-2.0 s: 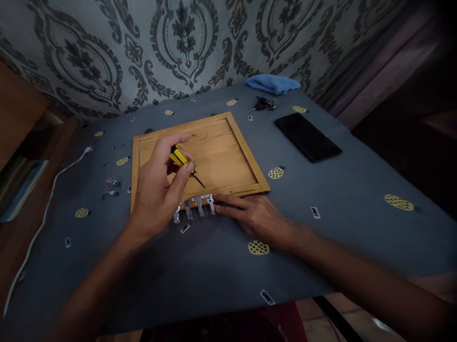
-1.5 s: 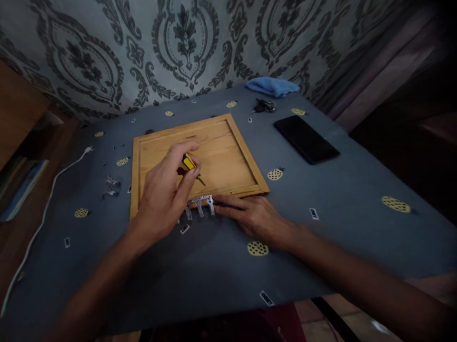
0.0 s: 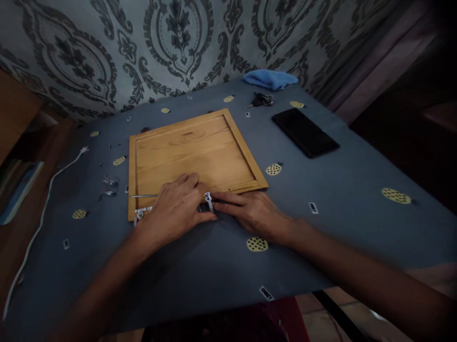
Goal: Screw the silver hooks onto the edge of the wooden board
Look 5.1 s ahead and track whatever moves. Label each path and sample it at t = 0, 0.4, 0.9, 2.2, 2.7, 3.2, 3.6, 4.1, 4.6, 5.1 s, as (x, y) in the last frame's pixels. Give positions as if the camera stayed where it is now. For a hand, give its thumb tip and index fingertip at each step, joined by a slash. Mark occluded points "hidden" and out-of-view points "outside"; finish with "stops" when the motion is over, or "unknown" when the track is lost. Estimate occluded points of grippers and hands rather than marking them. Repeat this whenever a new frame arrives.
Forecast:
yellow and black screwdriver: (173, 197) (175, 197) (176, 199) (175, 200) (173, 197) (172, 134) (205, 156) (212, 164) stops
left hand: (212, 215)/(201, 196) (212, 213)/(201, 196) (209, 212)/(201, 199) (209, 212)/(202, 199) (207, 208)/(198, 195) (183, 108)/(190, 127) (221, 151)/(220, 160) (227, 161)/(215, 173) (223, 161)/(216, 170) (225, 162)/(219, 170)

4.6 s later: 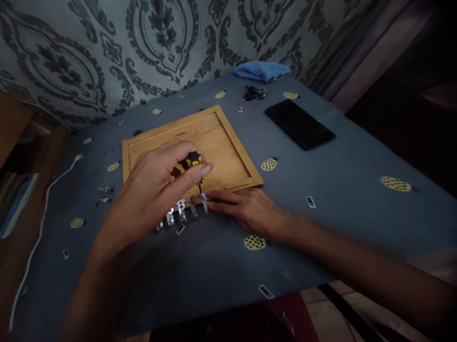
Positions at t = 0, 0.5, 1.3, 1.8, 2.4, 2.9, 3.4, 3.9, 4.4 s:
left hand: (209, 164)/(204, 172) (211, 164)/(207, 172) (208, 169)/(204, 171) (197, 169)/(203, 161) (197, 169)/(202, 157) (202, 169)/(203, 161) (201, 168)/(202, 156) (192, 171)/(202, 157) (191, 172)/(200, 161)

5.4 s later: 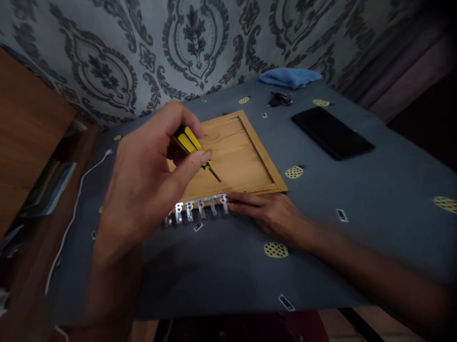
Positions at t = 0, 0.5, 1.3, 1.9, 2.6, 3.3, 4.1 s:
yellow and black screwdriver: (195, 150) (129, 212) (155, 234) (154, 281) (183, 267) (210, 192) (214, 176)
left hand: (205, 151)/(202, 145) (123, 198)/(114, 182) (176, 234)/(161, 213) (182, 263)/(182, 253) (194, 256)/(193, 244) (219, 188)/(213, 178) (226, 175)/(220, 170)
right hand: (250, 207)/(223, 206) (247, 204)/(222, 204) (247, 203)/(220, 203) (244, 203)/(217, 202) (242, 203)/(217, 202) (244, 206)/(218, 204) (243, 207)/(219, 206)

